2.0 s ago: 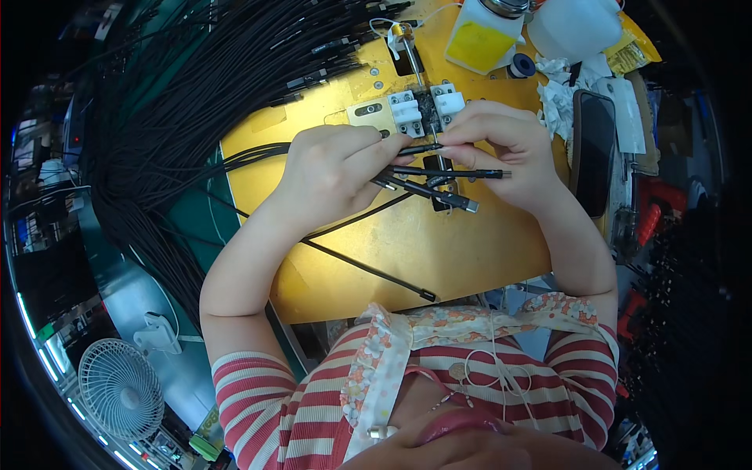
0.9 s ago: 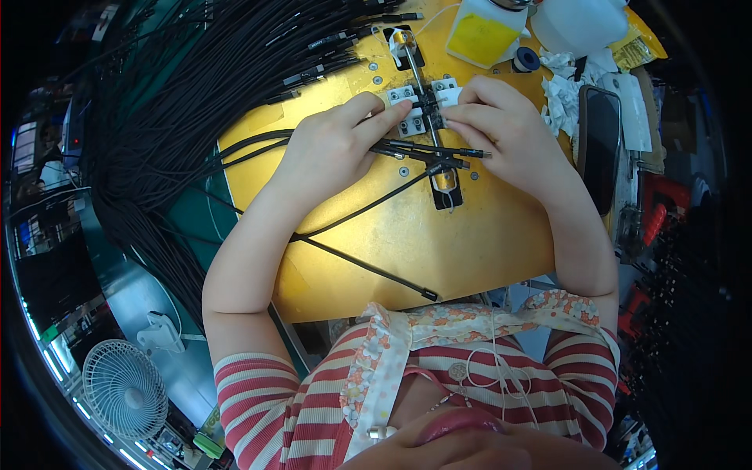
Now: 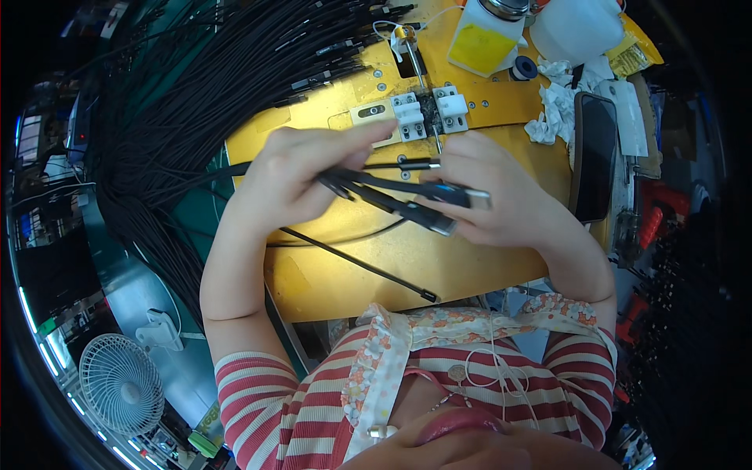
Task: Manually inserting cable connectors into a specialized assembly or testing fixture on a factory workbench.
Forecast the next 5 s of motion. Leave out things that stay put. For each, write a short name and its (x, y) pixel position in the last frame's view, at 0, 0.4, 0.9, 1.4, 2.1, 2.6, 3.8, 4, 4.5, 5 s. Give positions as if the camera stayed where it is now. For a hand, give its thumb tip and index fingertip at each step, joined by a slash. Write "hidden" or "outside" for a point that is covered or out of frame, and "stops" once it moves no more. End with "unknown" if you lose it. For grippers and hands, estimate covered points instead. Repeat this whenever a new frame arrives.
bunch of black cables: (347, 180) (374, 207) (387, 169) (378, 138) (375, 140) (372, 141) (358, 144) (358, 144) (362, 146) (363, 147)
left hand: (350, 166)/(393, 123) (360, 210)/(419, 186) (394, 175)/(409, 151) (381, 134)/(414, 113) (369, 140)/(413, 110) (371, 142)/(408, 113) (377, 141)/(408, 108) (369, 142)/(409, 111) (386, 148)/(410, 118) (371, 146)/(405, 113)
right hand: (428, 215)/(432, 200) (480, 229)/(477, 206) (442, 176)/(436, 167) (449, 112)/(447, 105) (459, 147)/(456, 138) (453, 150)/(453, 142) (447, 110)/(449, 103) (449, 114)/(450, 105) (423, 150)/(423, 136) (453, 152)/(451, 143)

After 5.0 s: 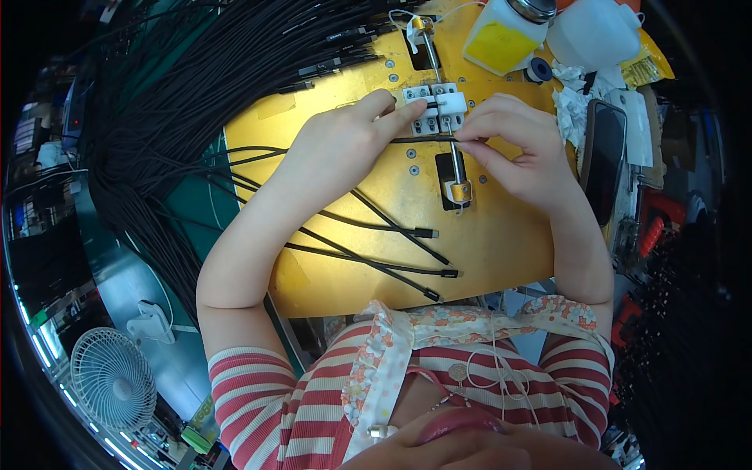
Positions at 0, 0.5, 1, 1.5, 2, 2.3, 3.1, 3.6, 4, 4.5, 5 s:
bunch of black cables: (376, 139) (336, 143) (368, 143) (366, 126) (365, 126) (365, 127) (334, 286) (322, 278) stops
black cable: (357, 256) (357, 256) (357, 256) (357, 256) (357, 256) (357, 256) (335, 282) (318, 282) hidden hidden hidden
bunch of black cables: hidden hidden hidden hidden hidden hidden hidden (198, 77) (348, 155) (376, 163) (359, 127)
left hand: (379, 138)/(417, 107) (299, 174)/(306, 131) (419, 155)/(421, 138) (392, 129)/(420, 103) (389, 130)/(420, 103) (389, 127)/(421, 101) (372, 259)/(359, 244) (221, 69)/(215, 61) (382, 142)/(399, 116) (411, 156)/(439, 119) (385, 117)/(396, 90)
right hand: (465, 149)/(465, 140) (466, 141)/(466, 130) (466, 152)/(463, 143) (462, 107)/(460, 101) (465, 114)/(465, 106) (469, 118)/(462, 107) (467, 114)/(473, 111) (465, 115)/(470, 113) (456, 158)/(440, 106) (452, 167)/(449, 153) (483, 133)/(485, 112)

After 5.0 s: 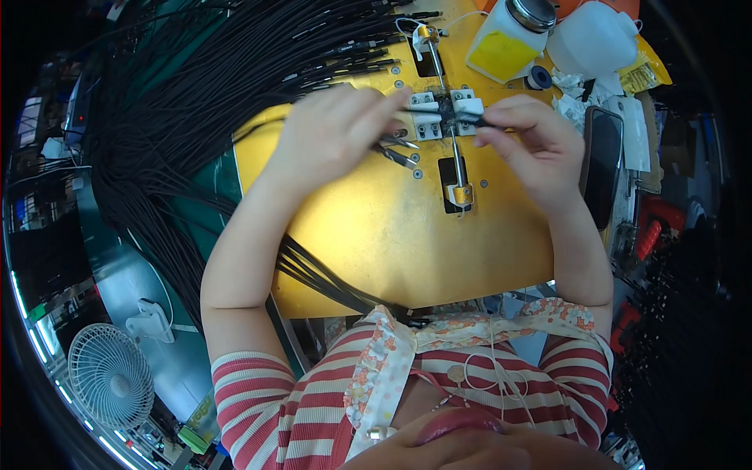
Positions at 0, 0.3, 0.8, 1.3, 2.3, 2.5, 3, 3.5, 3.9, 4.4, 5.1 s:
bunch of black cables: (364, 132) (377, 159) (372, 144) (374, 143) (363, 133) (370, 152) (375, 138) (381, 141) (382, 128) (385, 166) (369, 148)
left hand: (389, 123)/(400, 97) (410, 154)/(424, 129) (396, 138)/(426, 110) (394, 137)/(428, 112) (384, 137)/(418, 109) (377, 168)/(423, 123) (379, 137)/(428, 113) (400, 148)/(427, 114) (397, 138)/(415, 114) (426, 189)/(422, 167) (392, 135)/(424, 110)
right hand: (484, 139)/(486, 118) (457, 152)/(457, 135) (468, 126)/(466, 117) (465, 117)/(468, 108) (469, 127)/(464, 114) (469, 129)/(467, 117) (461, 114)/(463, 106) (429, 162)/(430, 148) (483, 138)/(481, 126) (467, 163)/(469, 147) (461, 111)/(463, 108)

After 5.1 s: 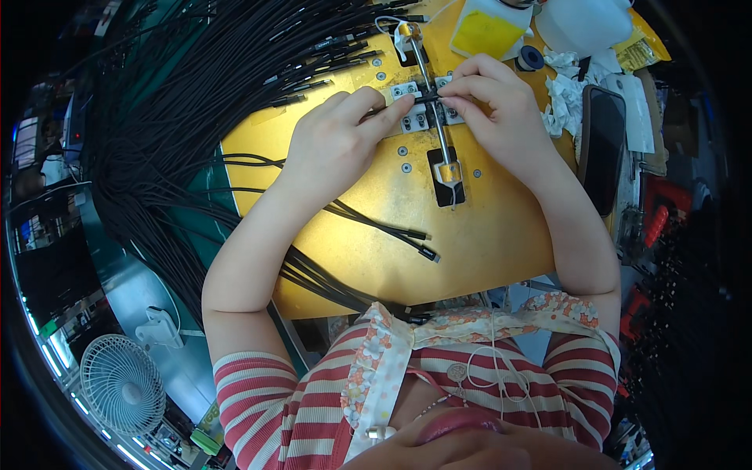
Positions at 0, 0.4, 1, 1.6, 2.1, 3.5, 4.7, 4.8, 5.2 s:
bunch of black cables: (347, 147) (347, 146) (345, 151) (324, 269) stops
bunch of black cables: hidden hidden hidden hidden (174, 75) (355, 144) (347, 163) (353, 174) (351, 139)
left hand: (379, 130)/(410, 101) (379, 129)/(409, 106) (369, 132)/(400, 106) (319, 162)/(331, 131) (178, 74)/(175, 60) (379, 133)/(410, 104) (366, 159)/(394, 119) (381, 182)/(397, 146) (389, 136)/(414, 109)
right hand: (449, 100)/(451, 96) (450, 106)/(449, 99) (450, 117)/(439, 105) (456, 111)/(460, 109) (455, 113)/(456, 107) (455, 106)/(453, 99) (464, 134)/(464, 124) (460, 145)/(462, 138) (456, 110)/(455, 99)

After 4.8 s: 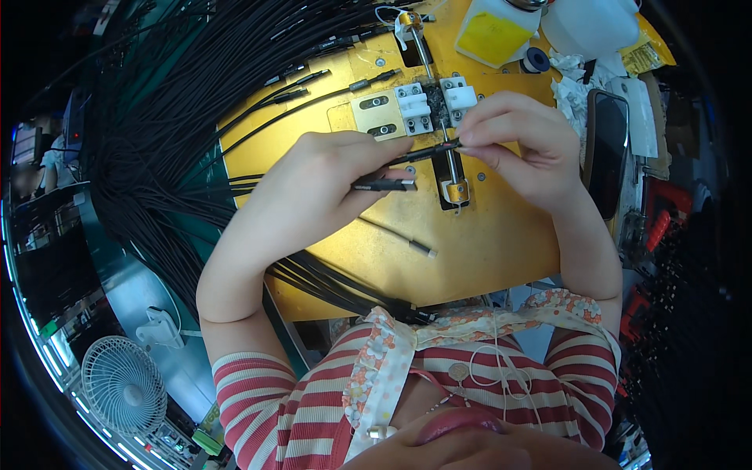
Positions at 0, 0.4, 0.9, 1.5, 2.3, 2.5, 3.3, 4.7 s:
bunch of black cables: (356, 179) (353, 142) (353, 138) (351, 133) (357, 185) (362, 176) (360, 158) (350, 141)
left hand: (384, 186)/(400, 150) (391, 139)/(418, 111) (367, 138)/(413, 105) (363, 136)/(395, 103) (377, 194)/(392, 169) (386, 179)/(402, 145) (404, 153)/(406, 137) (393, 145)/(415, 108)
right hand: (465, 149)/(468, 143) (460, 112)/(459, 102) (458, 112)/(457, 102) (465, 122)/(455, 107) (419, 193)/(408, 173) (448, 167)/(445, 156) (443, 149)/(437, 130) (467, 141)/(463, 129)

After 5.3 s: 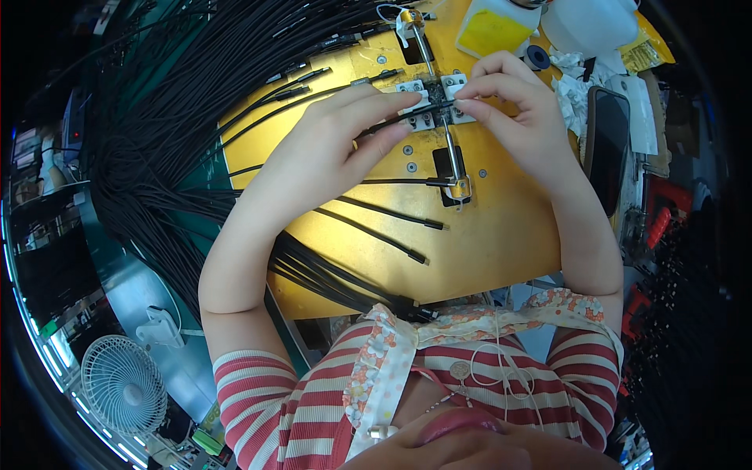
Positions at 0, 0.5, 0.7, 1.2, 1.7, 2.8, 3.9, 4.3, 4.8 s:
bunch of black cables: (358, 135) (353, 156) (352, 155) (351, 162) (334, 217) (359, 247) stops
bunch of black cables: hidden hidden hidden hidden hidden (376, 192) (365, 135) stops
left hand: (393, 137)/(420, 103) (371, 132)/(417, 104) (375, 131)/(415, 105) (379, 131)/(413, 103) (389, 236)/(379, 223) (409, 193)/(427, 165) (388, 133)/(419, 103) (385, 134)/(418, 104) (387, 140)/(418, 106)
right hand: (463, 104)/(461, 94) (457, 105)/(456, 95) (463, 113)/(457, 98) (465, 122)/(455, 102) (470, 113)/(469, 103) (457, 157)/(451, 138) (457, 101)/(457, 93) (463, 112)/(458, 101) (462, 150)/(460, 141)

